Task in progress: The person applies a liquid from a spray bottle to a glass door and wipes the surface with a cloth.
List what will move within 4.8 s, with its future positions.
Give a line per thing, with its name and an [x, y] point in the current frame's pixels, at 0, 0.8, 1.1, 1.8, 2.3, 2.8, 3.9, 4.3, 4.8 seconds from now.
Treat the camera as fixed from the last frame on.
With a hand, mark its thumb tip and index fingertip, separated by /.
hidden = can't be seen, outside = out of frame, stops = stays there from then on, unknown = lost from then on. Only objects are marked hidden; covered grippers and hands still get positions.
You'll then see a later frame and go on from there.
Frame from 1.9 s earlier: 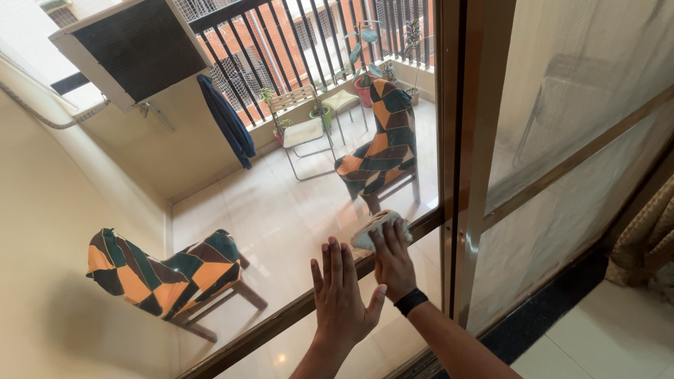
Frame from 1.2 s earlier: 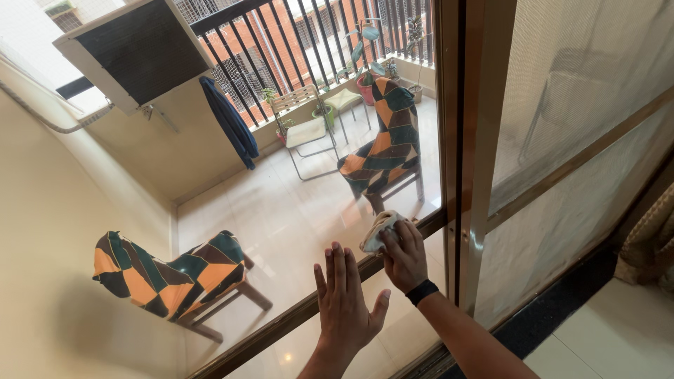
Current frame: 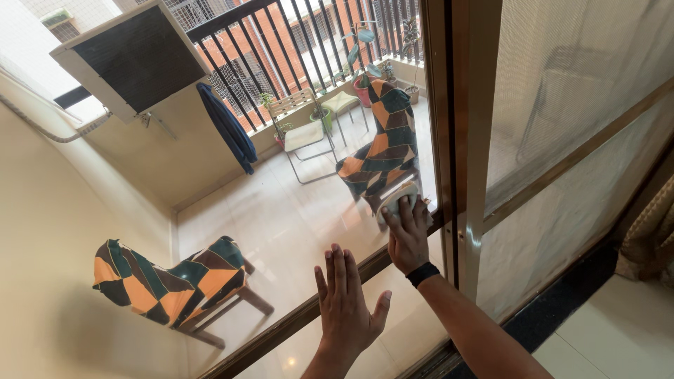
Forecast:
crumpled off-white cloth: [401, 202] [425, 207] [374, 233] [414, 209] [366, 243] [306, 252] [197, 311] [202, 312] [142, 320]
left hand: [387, 292]/[344, 252] [372, 293]/[328, 255] [366, 291]/[320, 255] [360, 312]/[309, 279] [332, 333]/[277, 304] [272, 331]/[217, 305] [184, 370]/[126, 349] [160, 372]/[111, 353] outside/[91, 354]
right hand: [394, 222]/[385, 207] [410, 223]/[422, 201] [366, 255]/[366, 229] [405, 233]/[409, 205] [351, 267]/[356, 241] [292, 274]/[290, 249] [190, 340]/[167, 322] [200, 333]/[175, 319] [138, 341]/[107, 324]

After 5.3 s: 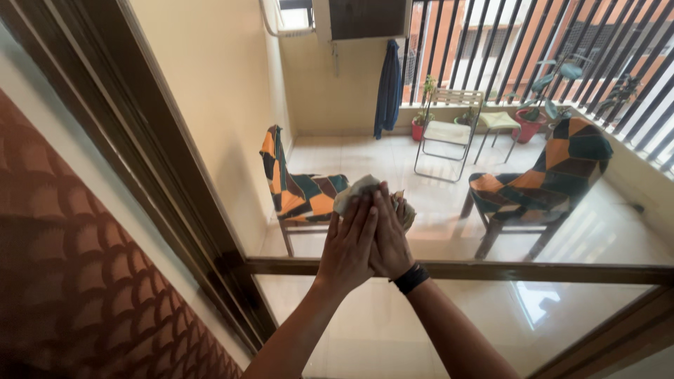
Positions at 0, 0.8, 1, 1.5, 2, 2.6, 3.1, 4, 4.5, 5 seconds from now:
crumpled off-white cloth: [372, 204] [374, 195] [373, 195] [369, 189] [313, 184] [270, 219] [280, 247] [322, 216] [325, 190] [292, 191]
left hand: [374, 243]/[374, 205] [394, 236]/[393, 193] [397, 229]/[392, 189] [393, 214]/[379, 179] [331, 198]/[312, 163] [292, 232]/[260, 205] [297, 258]/[275, 232] [341, 230]/[333, 201] [340, 203]/[335, 171] [309, 208]/[292, 175]
right hand: [368, 227]/[381, 191] [390, 226]/[395, 195] [384, 229]/[396, 196] [379, 233]/[398, 198] [376, 229]/[396, 195] [376, 215]/[397, 186] stops

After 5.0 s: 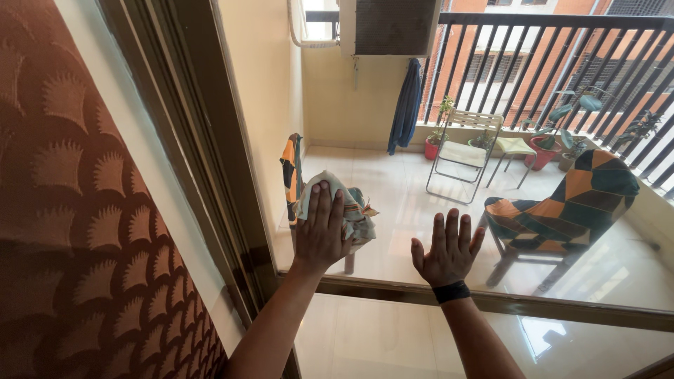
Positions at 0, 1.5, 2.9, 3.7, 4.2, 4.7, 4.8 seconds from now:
crumpled off-white cloth: [336, 207] [334, 242] [377, 217] [328, 231] [349, 244] [387, 235] [392, 230]
left hand: [351, 226]/[337, 191] [354, 254]/[329, 228] [394, 234]/[383, 201] [346, 244]/[324, 215] [369, 260]/[346, 232] [414, 255]/[400, 224] [414, 250]/[405, 220]

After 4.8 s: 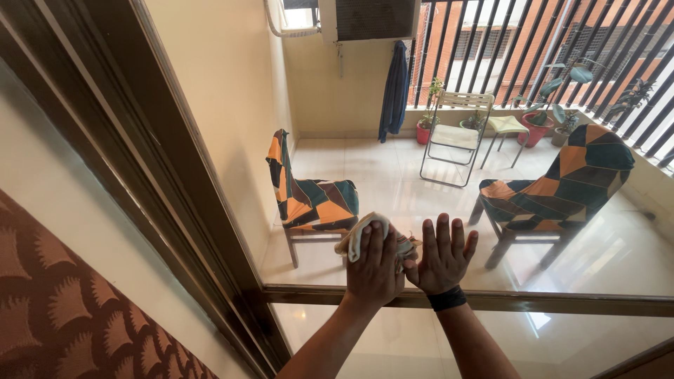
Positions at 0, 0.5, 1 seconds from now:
crumpled off-white cloth: [376, 239] [374, 223] [352, 217]
left hand: [402, 259]/[389, 228] [400, 240]/[386, 206] [375, 233]/[359, 199]

